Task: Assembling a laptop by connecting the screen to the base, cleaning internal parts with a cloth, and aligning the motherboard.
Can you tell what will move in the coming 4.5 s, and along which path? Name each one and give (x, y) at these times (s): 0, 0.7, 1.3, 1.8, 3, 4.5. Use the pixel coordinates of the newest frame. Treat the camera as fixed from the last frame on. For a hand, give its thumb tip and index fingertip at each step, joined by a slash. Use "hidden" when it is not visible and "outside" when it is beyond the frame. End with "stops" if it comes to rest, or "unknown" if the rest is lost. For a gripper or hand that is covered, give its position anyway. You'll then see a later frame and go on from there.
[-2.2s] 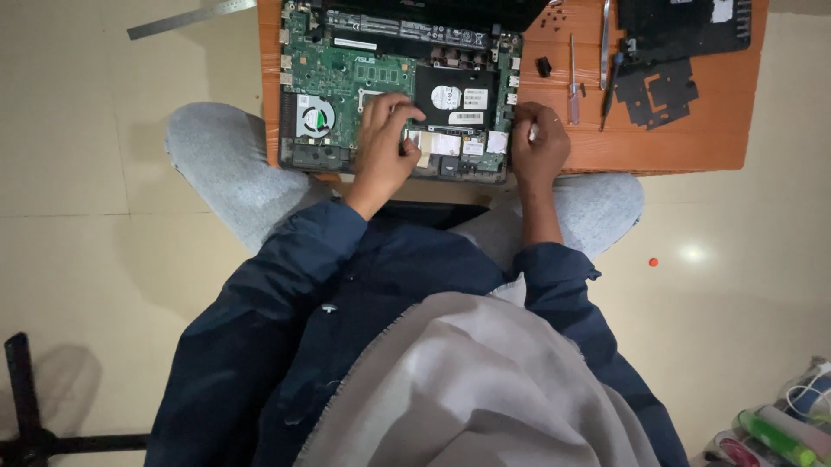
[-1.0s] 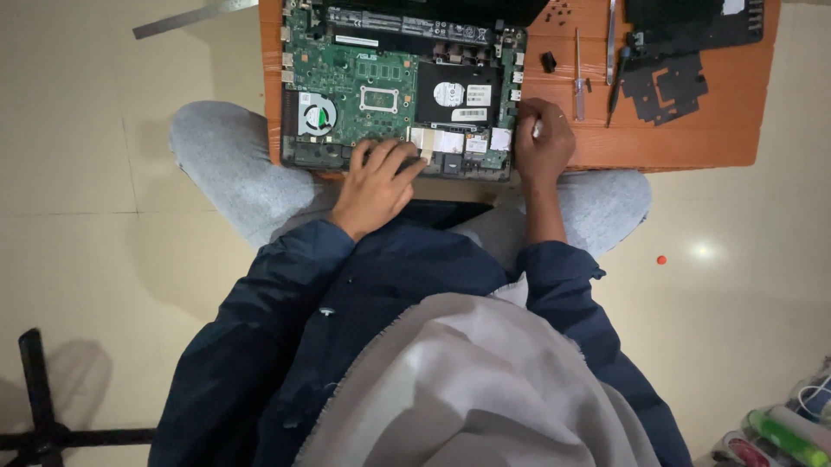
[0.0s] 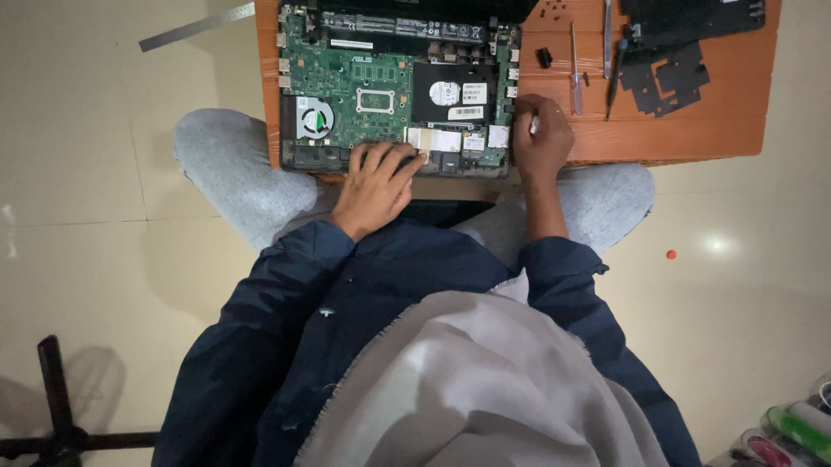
left hand: (410, 176)/(428, 155) (408, 175)/(418, 156) (407, 175)/(425, 155) (408, 175)/(427, 146) (425, 183)/(446, 146) (433, 166)/(456, 144)

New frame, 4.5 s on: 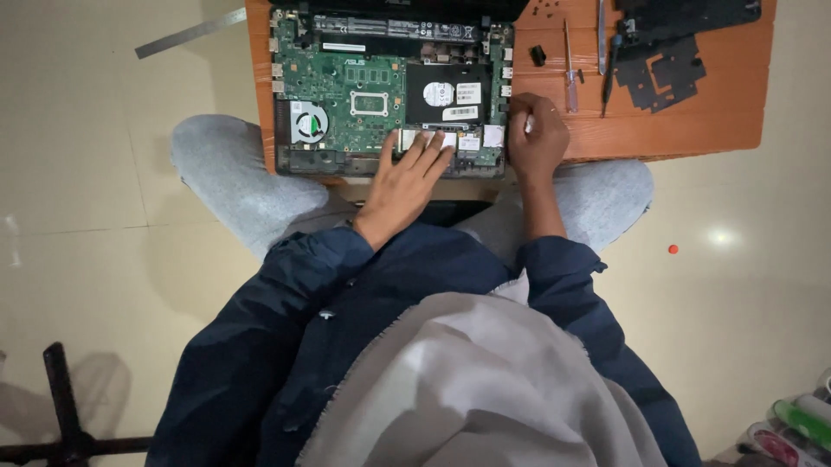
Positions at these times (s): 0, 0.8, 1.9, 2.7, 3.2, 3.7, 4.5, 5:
small white cleaning cloth: (530, 123) (530, 124) (529, 124) (518, 134) (518, 139) stops
left hand: (429, 169)/(451, 146) (443, 167)/(474, 137) (437, 180)/(462, 134) (436, 176)/(464, 125) (434, 179)/(464, 128) stops
right hand: (524, 108)/(516, 99) (525, 108)/(514, 100) (524, 108)/(515, 99) (498, 120)/(487, 94) (494, 125)/(480, 111) (496, 125)/(484, 107) (499, 122)/(485, 112) (502, 121)/(488, 114)

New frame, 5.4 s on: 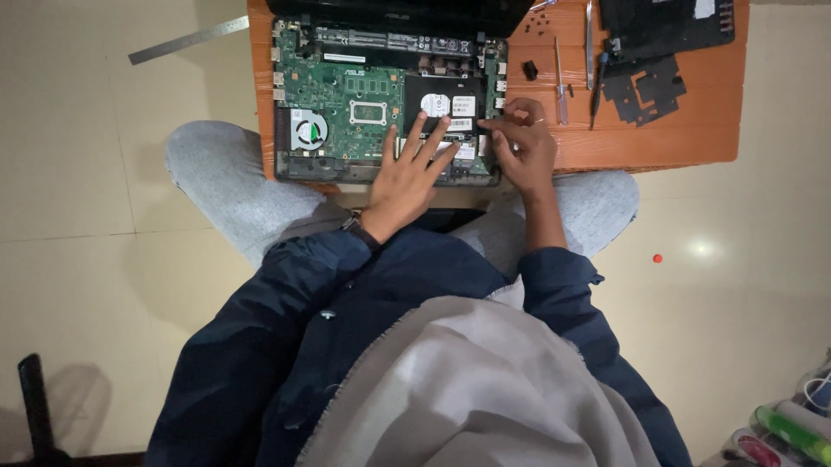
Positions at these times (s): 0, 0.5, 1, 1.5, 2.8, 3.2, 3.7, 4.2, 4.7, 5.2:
left hand: (429, 184)/(457, 144) (431, 185)/(457, 144) (432, 187)/(459, 141) (430, 184)/(458, 144) (423, 144)/(409, 98) (414, 142)/(398, 93) (383, 127)/(351, 81) (369, 119)/(345, 77) (320, 92)/(313, 68) (314, 88)/(307, 69)
right hand: (495, 129)/(480, 122) (495, 127)/(480, 121) (496, 128)/(483, 116) (497, 128)/(484, 116) (499, 130)/(485, 118) (501, 130)/(486, 117) (499, 134)/(489, 116) (502, 134)/(490, 116) (502, 134)/(489, 116) (507, 123)/(496, 105)

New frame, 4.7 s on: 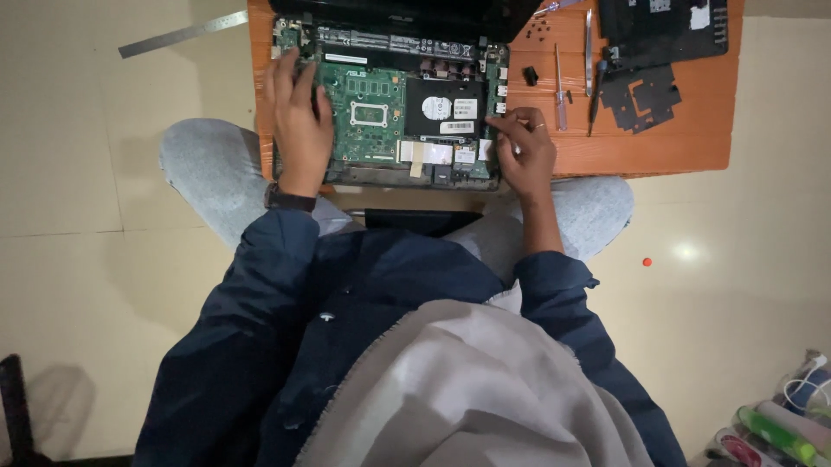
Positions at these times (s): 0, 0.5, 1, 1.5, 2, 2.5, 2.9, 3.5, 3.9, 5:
small white cleaning cloth: (517, 149) (521, 141) (480, 110) (504, 106) (502, 106) (503, 108) (505, 107) (499, 108) stops
right hand: (501, 140)/(489, 121) (506, 129)/(496, 110) (471, 101)/(475, 76) (492, 98)/(495, 85) (489, 98)/(493, 82) (488, 102)/(491, 91) (487, 101)/(495, 96) (490, 97)/(485, 79) (492, 101)/(488, 80) (493, 100)/(492, 80)

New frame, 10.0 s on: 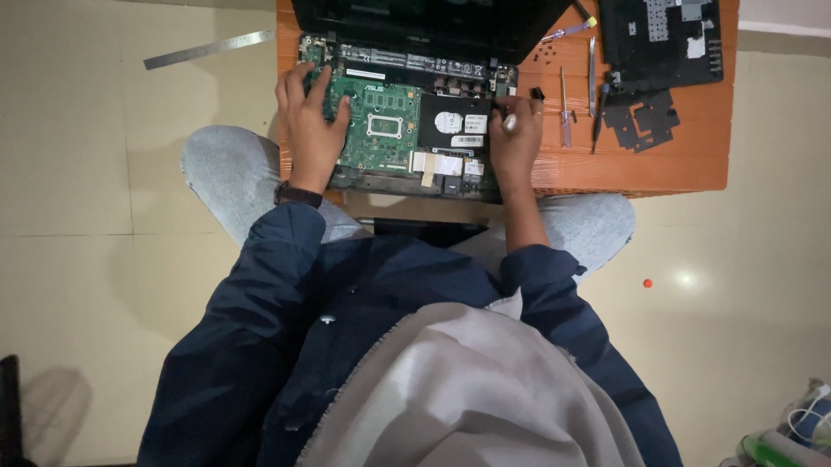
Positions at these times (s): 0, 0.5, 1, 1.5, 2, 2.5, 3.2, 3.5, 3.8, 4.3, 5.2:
right hand: (496, 118)/(500, 103) (494, 120)/(498, 106) (494, 120)/(498, 107) (494, 124)/(497, 111) (497, 125)/(495, 108) (493, 125)/(495, 110) (495, 134)/(494, 110) stops

